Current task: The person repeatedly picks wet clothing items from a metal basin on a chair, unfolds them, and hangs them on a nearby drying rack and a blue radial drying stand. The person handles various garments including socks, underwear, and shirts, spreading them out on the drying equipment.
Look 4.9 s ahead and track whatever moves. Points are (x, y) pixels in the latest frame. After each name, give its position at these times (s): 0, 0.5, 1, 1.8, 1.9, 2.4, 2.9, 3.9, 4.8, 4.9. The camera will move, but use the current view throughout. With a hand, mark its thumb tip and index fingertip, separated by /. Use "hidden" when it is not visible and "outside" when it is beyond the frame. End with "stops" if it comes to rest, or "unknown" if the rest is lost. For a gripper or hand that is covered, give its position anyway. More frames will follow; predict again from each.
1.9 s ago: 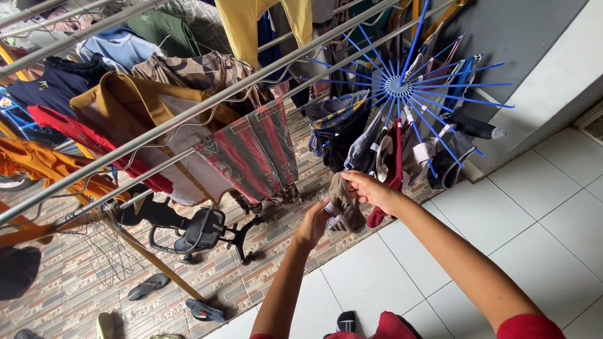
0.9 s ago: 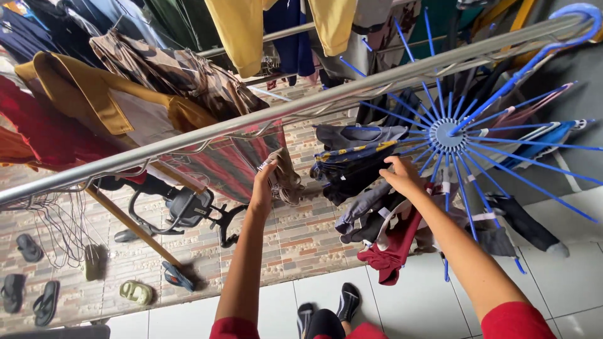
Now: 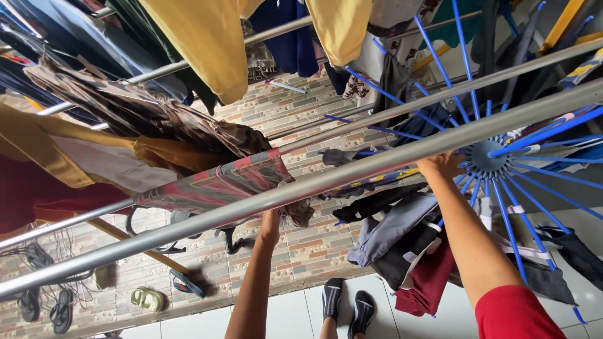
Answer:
taupe briefs: (298, 212) (309, 202) (334, 205) (349, 195) (349, 196) (384, 181) (409, 177) (402, 164) hidden hidden
blue radial drying hanger: (487, 156) (496, 164) (501, 157) (515, 163) (515, 163) (515, 163) (515, 163) (515, 163) hidden hidden
left hand: (289, 184)/(288, 184) (298, 186)/(300, 184) (327, 193)/(331, 197) (340, 182)/(339, 182) (347, 181)/(344, 184) (372, 188)/(365, 189) (393, 183)/(391, 178) (303, 231)/(300, 224) outside outside
right hand: (419, 157)/(439, 150) (421, 176)/(441, 165) (432, 186)/(450, 169) (359, 181)/(356, 187) (359, 179)/(358, 182) (400, 164)/(401, 166) (423, 168)/(431, 164) (340, 197)/(337, 194) outside outside

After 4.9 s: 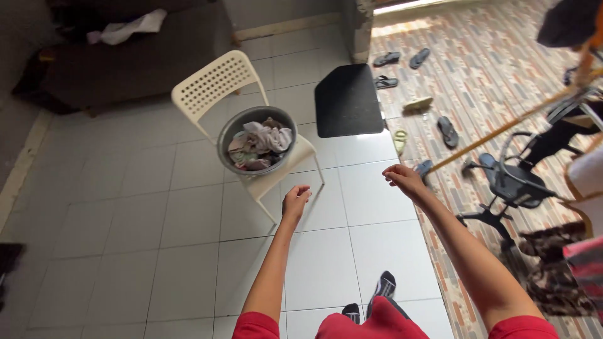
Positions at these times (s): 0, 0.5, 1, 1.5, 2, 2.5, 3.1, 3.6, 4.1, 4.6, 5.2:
dark brown briefs with lettered waistband: hidden (260, 157) (260, 157) (260, 157) (260, 157) (249, 135) (244, 111) (290, 102) (360, 144) (435, 230) (562, 221)
left hand: (311, 193)/(310, 188) (256, 170)/(256, 169) (235, 144)/(235, 145) (222, 137)/(224, 138) (224, 137)/(227, 139) (222, 122)/(224, 123) (223, 81)/(221, 84) (259, 90)/(259, 97) (342, 103)/(345, 126) (407, 203)/(400, 196) (526, 153)/(545, 139)
right hand: (385, 175)/(384, 173) (307, 138)/(306, 139) (279, 120)/(280, 123) (263, 134)/(263, 137) (260, 147)/(261, 146) (241, 115)/(246, 118) (235, 83)/(236, 87) (282, 62)/(279, 66) (357, 113)/(353, 113) (463, 213)/(457, 212) (598, 283)/outside

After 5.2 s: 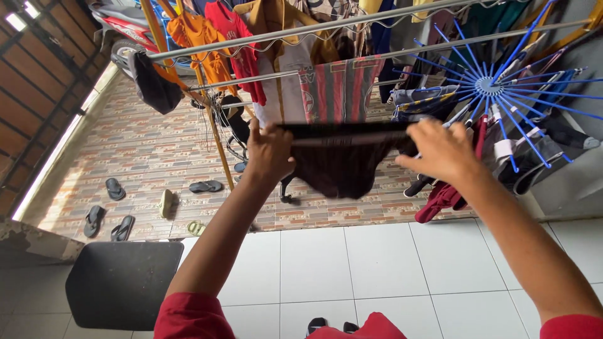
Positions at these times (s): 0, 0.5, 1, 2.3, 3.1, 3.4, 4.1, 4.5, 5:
taupe briefs: hidden hidden hidden hidden (413, 63) (413, 63) (398, 65) (402, 72) (408, 75)
dark brown briefs with lettered waistband: (341, 158) (350, 264) (322, 193) (386, 143) (374, 92) (362, 77) (345, 82) (358, 69) (378, 60)
blue radial drying hanger: (488, 87) (488, 87) (488, 87) (488, 87) (488, 87) (488, 87) (483, 91) (484, 87) (475, 77)
left hand: (290, 161)/(284, 147) (316, 238)/(312, 225) (339, 187)/(341, 182) (378, 123)/(386, 123) (372, 81)/(376, 89) (360, 84)/(360, 85) (343, 87)/(344, 88) (353, 80)/(354, 78) (375, 71)/(373, 71)
right hand: (397, 160)/(412, 141) (394, 231)/(395, 222) (378, 187)/(382, 186) (401, 126)/(391, 132) (381, 83)/(379, 88) (374, 72)/(372, 77) (408, 67)/(412, 58) (413, 72)/(414, 69) (411, 77)/(411, 74)

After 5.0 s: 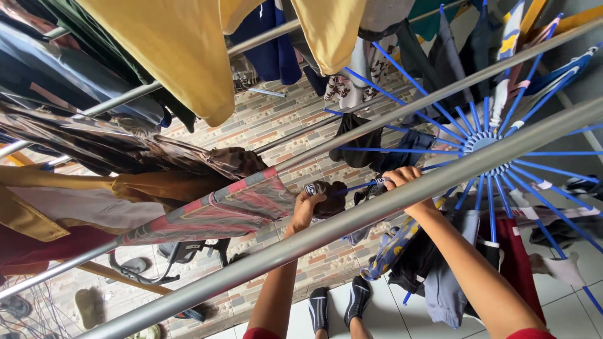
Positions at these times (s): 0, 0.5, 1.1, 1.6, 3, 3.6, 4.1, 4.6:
taupe briefs: (382, 186) (385, 181) (420, 166) (404, 171) hidden hidden hidden hidden
dark brown briefs with lettered waistband: (327, 198) (325, 199) (339, 194) (345, 193) (346, 194) (346, 194) hidden hidden
left hand: (325, 197)/(323, 196) (334, 199)/(333, 197) (351, 210)/(348, 191) (344, 202)/(338, 183) (308, 216)/(312, 211) (317, 243)/(316, 233) outside outside
right hand: (387, 183)/(386, 174) (393, 185)/(389, 172) (425, 169)/(423, 161) (349, 182)/(350, 186) (410, 233)/(411, 229) (448, 243)/(443, 236) (370, 327)/(367, 317) outside

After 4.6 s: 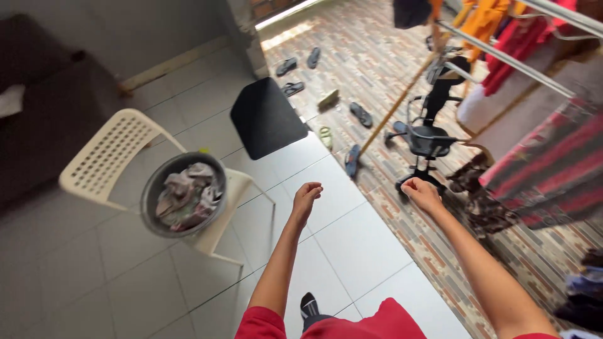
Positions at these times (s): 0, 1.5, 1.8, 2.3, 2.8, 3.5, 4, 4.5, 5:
mint green underwear: (191, 209) (191, 209) (191, 209) (203, 215) (204, 198) (207, 168) (260, 197) (314, 228) (352, 262)
left hand: (321, 189)/(320, 184) (131, 213)/(134, 213) (126, 213)/(128, 214) (113, 215)/(116, 216) (116, 205)/(119, 204) (152, 157)/(156, 157) (220, 183)/(223, 187) (265, 240)/(277, 234) (301, 252)/(308, 242)
right hand: (403, 187)/(404, 185) (181, 178)/(182, 180) (171, 187)/(171, 189) (167, 201)/(179, 199) (162, 176)/(170, 180) (147, 137)/(156, 141) (213, 191)/(220, 189) (264, 248)/(277, 241) (333, 271)/(342, 267)

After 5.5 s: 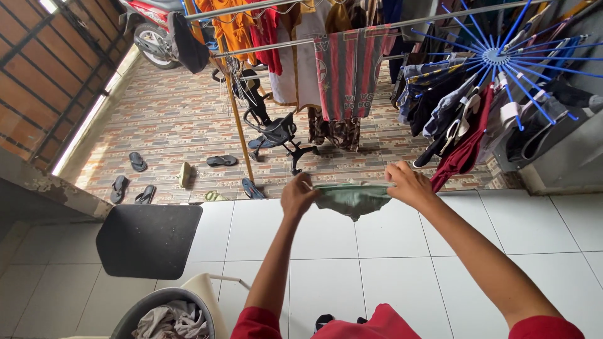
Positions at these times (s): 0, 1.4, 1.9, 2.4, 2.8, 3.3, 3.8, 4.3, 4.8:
mint green underwear: (352, 200) (348, 202) (387, 205) (389, 192) (440, 204) (531, 182) (595, 189) outside outside
left hand: (321, 194)/(315, 187) (323, 179)/(337, 179) (353, 179)/(357, 203) (369, 170)/(371, 171) (421, 179)/(419, 176) (516, 162)/(520, 158) (580, 165)/(585, 161) outside outside
right hand: (387, 192)/(388, 184) (378, 204)/(387, 204) (384, 163)/(381, 168) (417, 175)/(415, 174) (463, 188)/(468, 190) (562, 179)/(560, 179) outside outside outside

